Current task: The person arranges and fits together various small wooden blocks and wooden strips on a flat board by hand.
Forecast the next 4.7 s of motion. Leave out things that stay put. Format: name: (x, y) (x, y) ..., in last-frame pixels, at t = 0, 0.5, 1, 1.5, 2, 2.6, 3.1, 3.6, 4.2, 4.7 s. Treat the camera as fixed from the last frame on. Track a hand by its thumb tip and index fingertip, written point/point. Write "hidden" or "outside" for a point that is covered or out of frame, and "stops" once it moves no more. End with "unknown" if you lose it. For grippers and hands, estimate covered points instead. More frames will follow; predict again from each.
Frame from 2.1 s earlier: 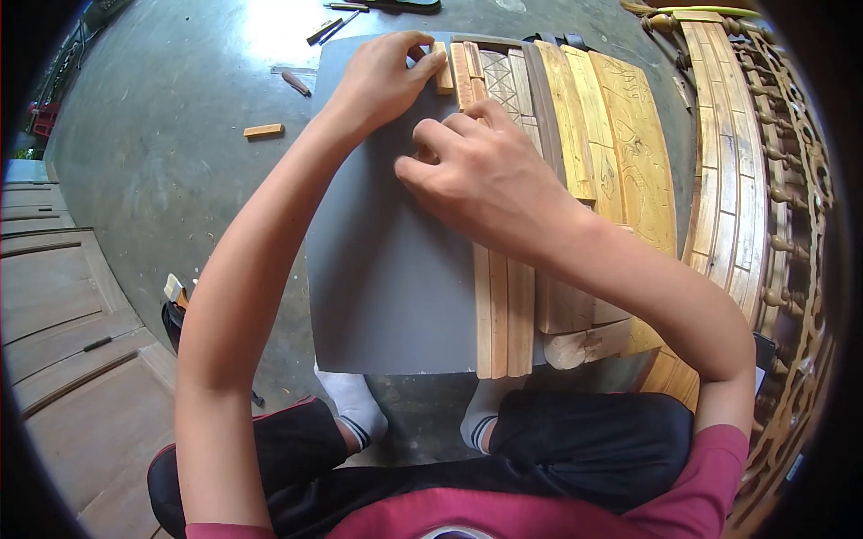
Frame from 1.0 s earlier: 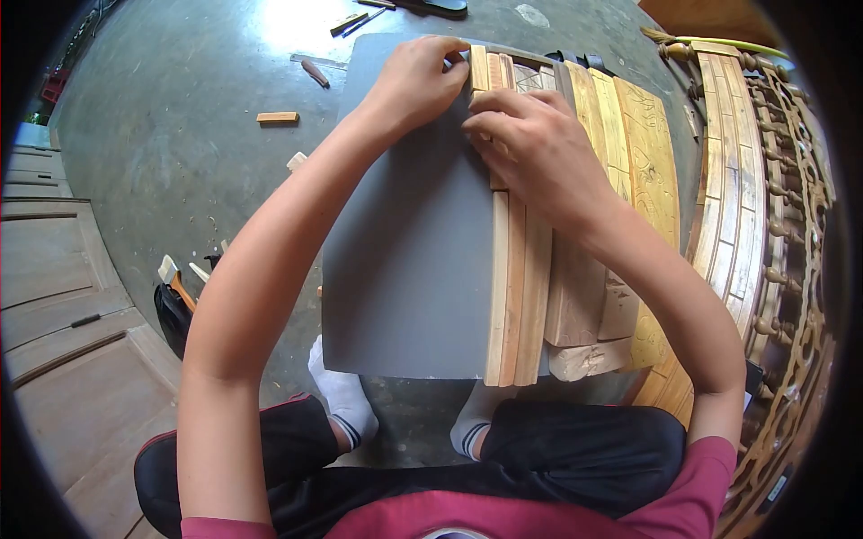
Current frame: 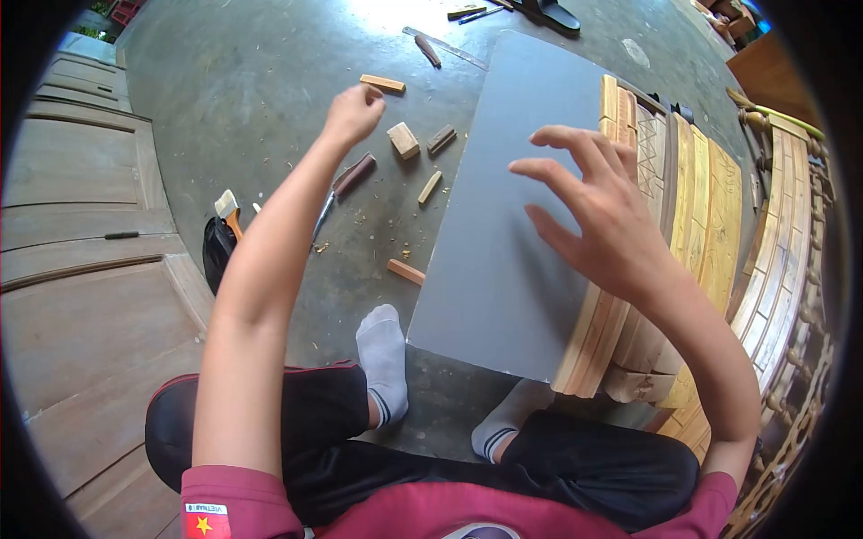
small orange wooden block: (383, 84) (383, 84) (383, 76) (384, 67) (649, 198) (595, 223) (605, 188) (600, 199) stops
chunky pale wooden block: (403, 140) (403, 140) (403, 140) (403, 140) (403, 140) (403, 140) (406, 143) (408, 145) (537, 205) (574, 280)
left hand: (384, 100)/(377, 94) (424, 145)/(396, 111) (391, 91)/(403, 66) (389, 56)/(389, 42) (659, 208)/(665, 171) (573, 128)/(565, 105) (555, 122)/(553, 102) (411, 163)/(394, 128) (503, 234)/(547, 167) (549, 305)/(589, 232)
right hand: (545, 207)/(524, 170) (500, 214)/(479, 176) (509, 233)/(493, 184) (533, 238)/(524, 174) (616, 304)/(590, 278) (590, 300)/(569, 265) (601, 261)/(586, 233) (572, 264)/(550, 228) (646, 207)/(643, 154) (643, 231)/(643, 177)

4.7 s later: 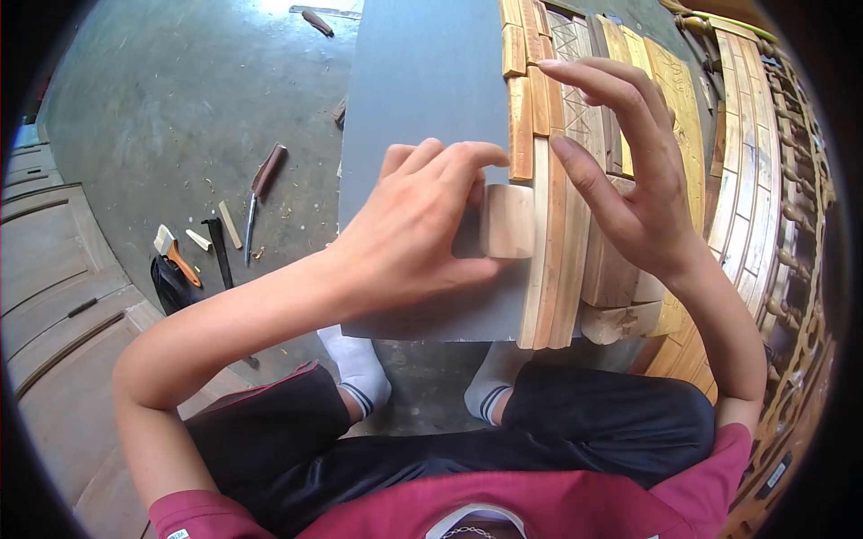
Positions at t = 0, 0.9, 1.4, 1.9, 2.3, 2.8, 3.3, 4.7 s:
dark brown wooden block: (341, 115) (346, 107) (385, 109) (485, 261) (491, 255) stops
yellow-orange scored wooden bar: (331, 254) (331, 254) (331, 254) (331, 254) (331, 254) (359, 260) (399, 189) (460, 273)
left hand: (485, 257)/(509, 160) (344, 118)/(325, 102) (336, 132)/(353, 102) (460, 281)/(457, 254) (334, 153)/(317, 124) (329, 269)/(337, 250) (322, 181)/(346, 168) (270, 149)/(282, 130)
right hand: (578, 143)/(556, 74) (505, 151)/(460, 83) (558, 127)/(540, 55) (566, 149)/(552, 73) (544, 159)/(500, 106) (407, 242)/(351, 237) (533, 183)/(493, 136) (505, 341)/(516, 314)

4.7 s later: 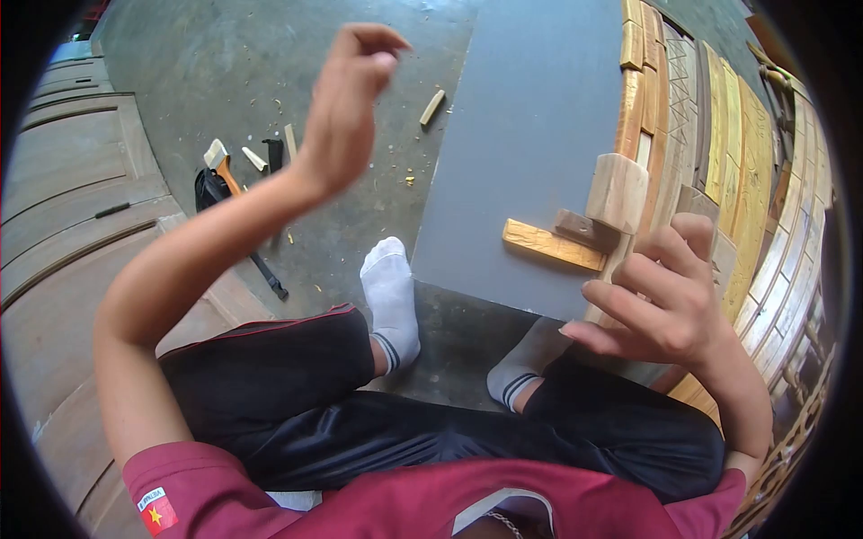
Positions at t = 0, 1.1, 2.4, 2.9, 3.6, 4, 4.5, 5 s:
short pale wooden stick: (431, 108) (529, 318) hidden (566, 271) stops
thin flat wooden strip: (290, 141) (290, 141) (290, 141) (293, 139) (521, 335) (527, 288) (524, 280) (525, 275)
left hand: (389, 62)/(399, 51) (489, 307)/(483, 291) (292, 138)/(278, 145) (297, 157)/(287, 160) (478, 332)/(477, 314) (491, 292)/(481, 279) (490, 301)/(481, 265) (491, 285)/(479, 254)
right hand: (580, 321)/(602, 295) (631, 259)/(640, 241) (535, 257)/(519, 238) (558, 222)/(540, 207) (642, 268)/(634, 255) (598, 335)/(591, 312) (590, 333)/(586, 294) (592, 326)/(584, 290)

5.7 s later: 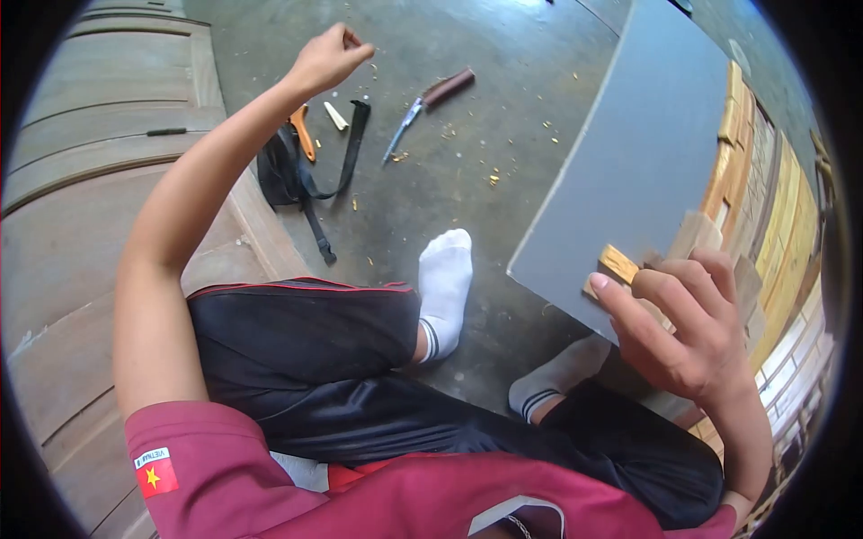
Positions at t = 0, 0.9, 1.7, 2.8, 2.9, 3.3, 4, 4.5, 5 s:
pale tapered wooden piece: (336, 116) (549, 48) (631, 336) (618, 325) stops
notched wooden block: hidden hidden hidden outside outside outside outside (733, 92) (723, 144)
left hand: (369, 48)/(352, 43) (514, 74)/(519, 42) (598, 327)/(629, 316) (588, 4)/outside (592, 16)/outside (598, 32)/outside unknown
right hand: (631, 312)/(607, 278) (725, 265)/(718, 233) (694, 334)/(688, 316) outside outside outside unknown

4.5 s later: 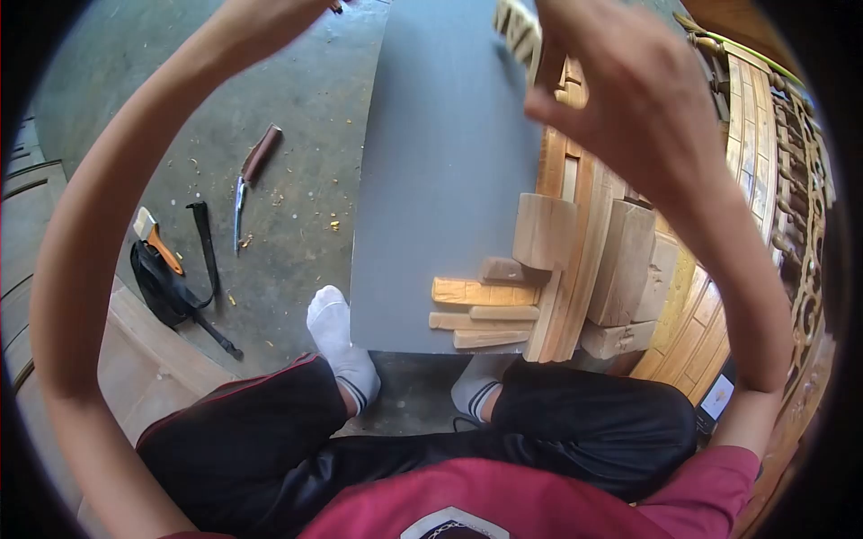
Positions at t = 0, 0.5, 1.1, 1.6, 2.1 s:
notched wooden block: (519, 34) (536, 100) (547, 130) (533, 144) (541, 150)
left hand: outside (534, 86)/(500, 43) (553, 127)/(515, 71) (501, 117)/(486, 71) (517, 138)/(507, 91)
right hand: (556, 79)/(559, 30) (561, 118)/(564, 94) (562, 101)/(546, 68) (539, 97)/(545, 76) (562, 126)/(567, 98)

